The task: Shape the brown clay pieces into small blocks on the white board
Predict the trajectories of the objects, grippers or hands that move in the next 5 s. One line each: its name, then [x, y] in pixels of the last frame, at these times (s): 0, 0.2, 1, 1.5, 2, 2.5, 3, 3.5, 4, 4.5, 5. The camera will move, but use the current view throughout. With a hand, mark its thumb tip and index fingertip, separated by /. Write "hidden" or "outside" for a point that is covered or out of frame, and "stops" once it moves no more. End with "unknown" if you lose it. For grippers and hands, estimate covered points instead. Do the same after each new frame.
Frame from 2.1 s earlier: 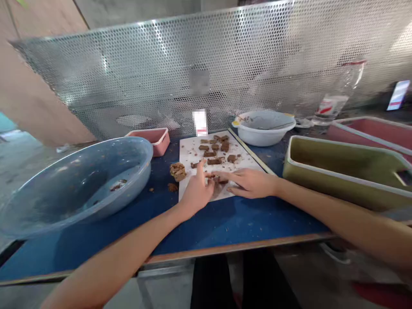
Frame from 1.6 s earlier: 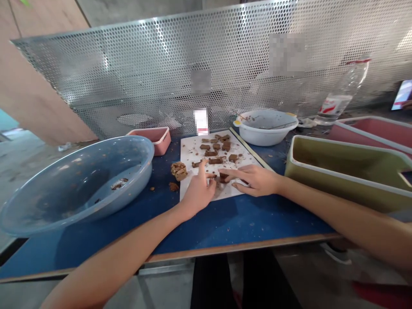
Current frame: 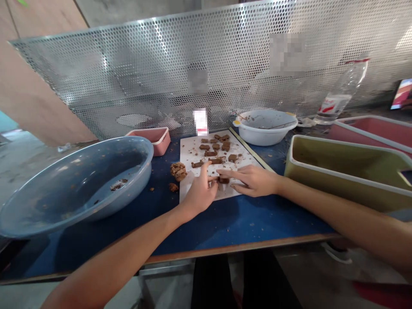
right hand: [233, 186]/[218, 170] [235, 183]/[219, 167] [236, 183]/[219, 170] [235, 186]/[220, 173] [237, 187]/[220, 176] [234, 183]/[236, 182] [232, 187]/[234, 185] [231, 190]/[234, 188] stops

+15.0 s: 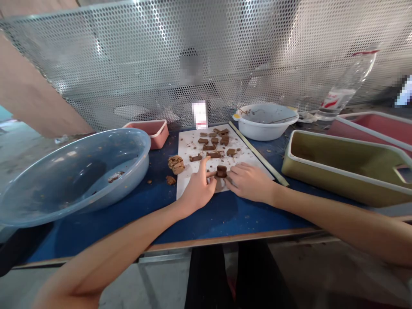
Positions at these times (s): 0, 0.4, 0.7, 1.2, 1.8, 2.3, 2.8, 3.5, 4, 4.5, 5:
left hand: [213, 180]/[210, 157] [213, 180]/[211, 157] [212, 179]/[209, 157] [210, 175]/[208, 154] [210, 174]/[208, 155] [212, 174]/[209, 154] [225, 179]/[216, 148] stops
right hand: [226, 178]/[231, 180] [227, 178]/[232, 181] [228, 174]/[232, 176] [224, 176]/[226, 171] [224, 175]/[226, 172] [225, 169]/[226, 170] [226, 166]/[226, 170] [225, 166]/[226, 172] [226, 161]/[231, 171] [225, 161]/[235, 172] [226, 162]/[236, 172]

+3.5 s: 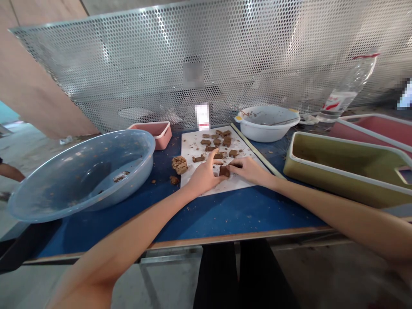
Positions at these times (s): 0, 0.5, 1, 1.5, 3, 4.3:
right hand: [227, 166]/[228, 173] [228, 162]/[233, 172] [228, 162]/[237, 173] [229, 162]/[238, 172] [230, 162]/[235, 171] [230, 160]/[239, 174]

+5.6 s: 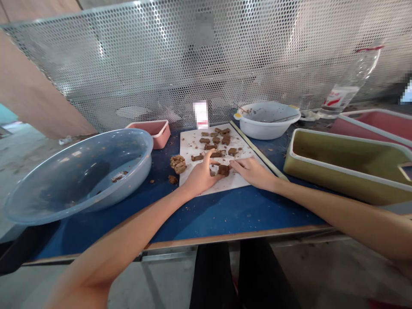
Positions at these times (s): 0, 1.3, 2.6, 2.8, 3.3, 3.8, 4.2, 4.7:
left hand: [223, 175]/[216, 147] [224, 176]/[216, 147] [222, 176]/[215, 149] [222, 176]/[216, 149] [223, 176]/[215, 149] [214, 168]/[209, 148] [217, 173]/[212, 152] [217, 173]/[213, 152]
right hand: [228, 159]/[242, 172] [231, 158]/[238, 171] [232, 169]/[224, 167] [231, 172]/[222, 167] [232, 169]/[225, 168] [231, 169]/[223, 166] [233, 167]/[225, 166] [229, 173]/[220, 166]

